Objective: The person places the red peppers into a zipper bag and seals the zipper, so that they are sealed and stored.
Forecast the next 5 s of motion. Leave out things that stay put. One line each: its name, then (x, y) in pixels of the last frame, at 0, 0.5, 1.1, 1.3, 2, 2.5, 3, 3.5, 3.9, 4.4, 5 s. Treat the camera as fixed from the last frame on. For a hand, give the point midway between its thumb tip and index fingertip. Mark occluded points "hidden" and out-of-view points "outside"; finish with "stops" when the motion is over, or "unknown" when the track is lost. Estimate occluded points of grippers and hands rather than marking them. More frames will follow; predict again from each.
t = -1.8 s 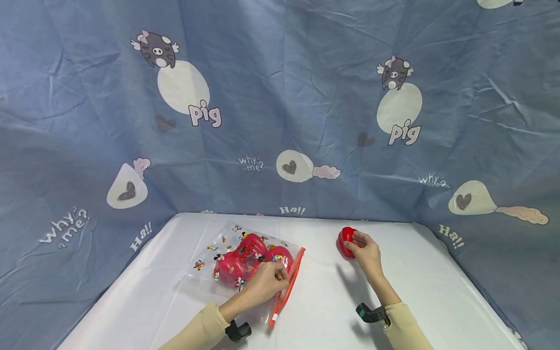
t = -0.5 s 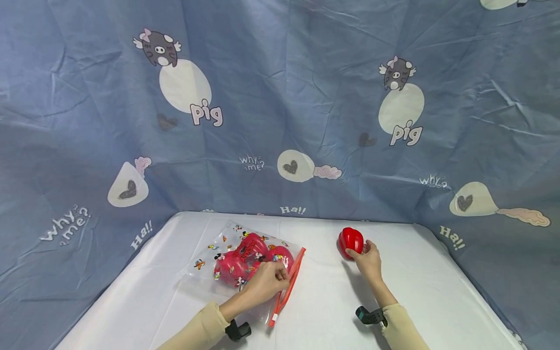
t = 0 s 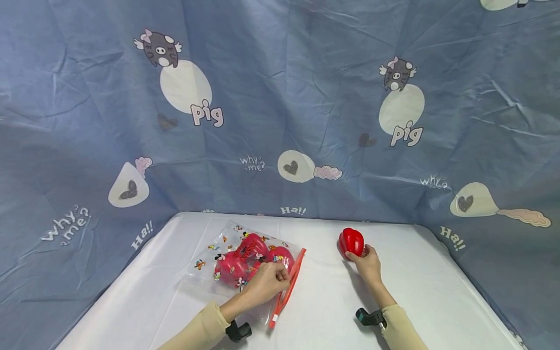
red bell pepper: (352, 243) (352, 242) (352, 243) (353, 243) (352, 243) (350, 243) (341, 243) (331, 249) (326, 255) (321, 265) (310, 270)
right hand: (352, 249) (352, 249) (354, 249) (354, 249) (353, 247) (351, 247) (341, 247) (331, 251) (326, 257) (321, 265) (310, 270)

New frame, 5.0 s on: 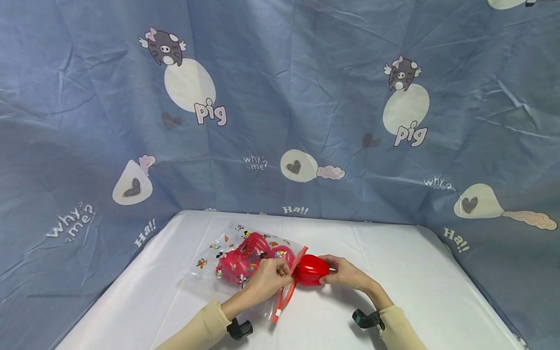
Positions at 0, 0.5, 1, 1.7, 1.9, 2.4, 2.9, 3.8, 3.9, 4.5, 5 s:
red bell pepper: (312, 270) (304, 271) (297, 270) (291, 269) (289, 269) (283, 270) (279, 270) stops
left hand: (284, 277) (284, 278) (285, 279) (285, 279) (285, 280) (285, 279) (285, 280) (285, 280) (285, 280) (284, 280) (280, 293)
right hand: (312, 270) (303, 271) (298, 272) (293, 272) (290, 274) (288, 277) (283, 278) (282, 282) (284, 281) (297, 267) (296, 273)

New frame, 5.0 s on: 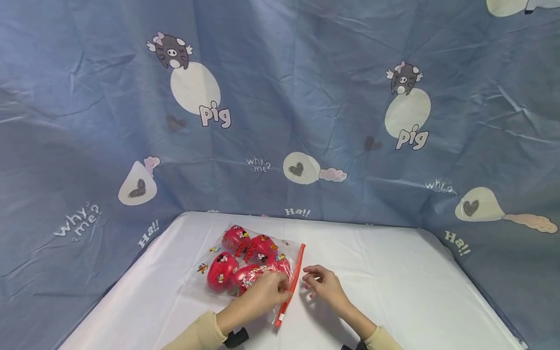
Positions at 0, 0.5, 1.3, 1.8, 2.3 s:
left hand: (283, 294) (278, 315) (283, 317) (283, 315) unknown
right hand: (299, 274) (285, 299) (281, 317) (288, 301) unknown

